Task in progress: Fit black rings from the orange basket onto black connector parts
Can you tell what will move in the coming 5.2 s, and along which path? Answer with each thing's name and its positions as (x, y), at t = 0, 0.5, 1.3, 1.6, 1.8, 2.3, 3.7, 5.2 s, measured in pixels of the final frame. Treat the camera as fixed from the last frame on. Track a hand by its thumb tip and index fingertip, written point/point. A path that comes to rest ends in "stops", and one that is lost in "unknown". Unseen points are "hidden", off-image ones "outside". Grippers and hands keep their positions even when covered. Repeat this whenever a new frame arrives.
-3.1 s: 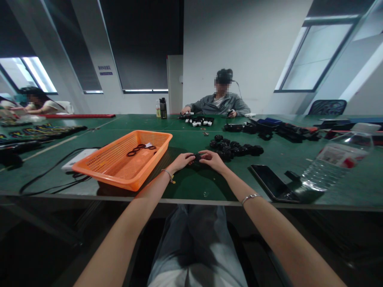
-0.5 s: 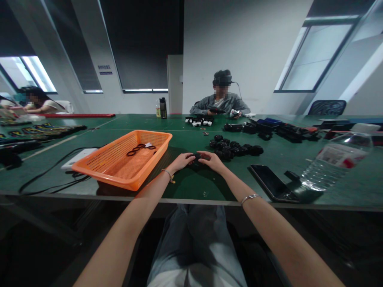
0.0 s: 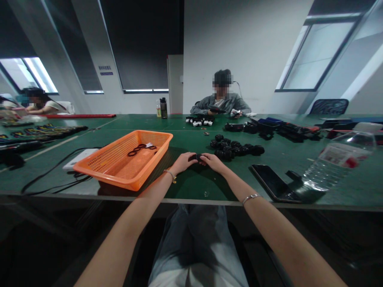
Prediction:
left hand: (197, 161)/(197, 156) (194, 152)/(194, 158) (187, 150)/(188, 157) stops
right hand: (199, 157)/(198, 159) (199, 160)/(195, 151) (194, 156)/(191, 156) (194, 160)/(191, 153) (194, 160)/(190, 153) (195, 154)/(194, 161) stops

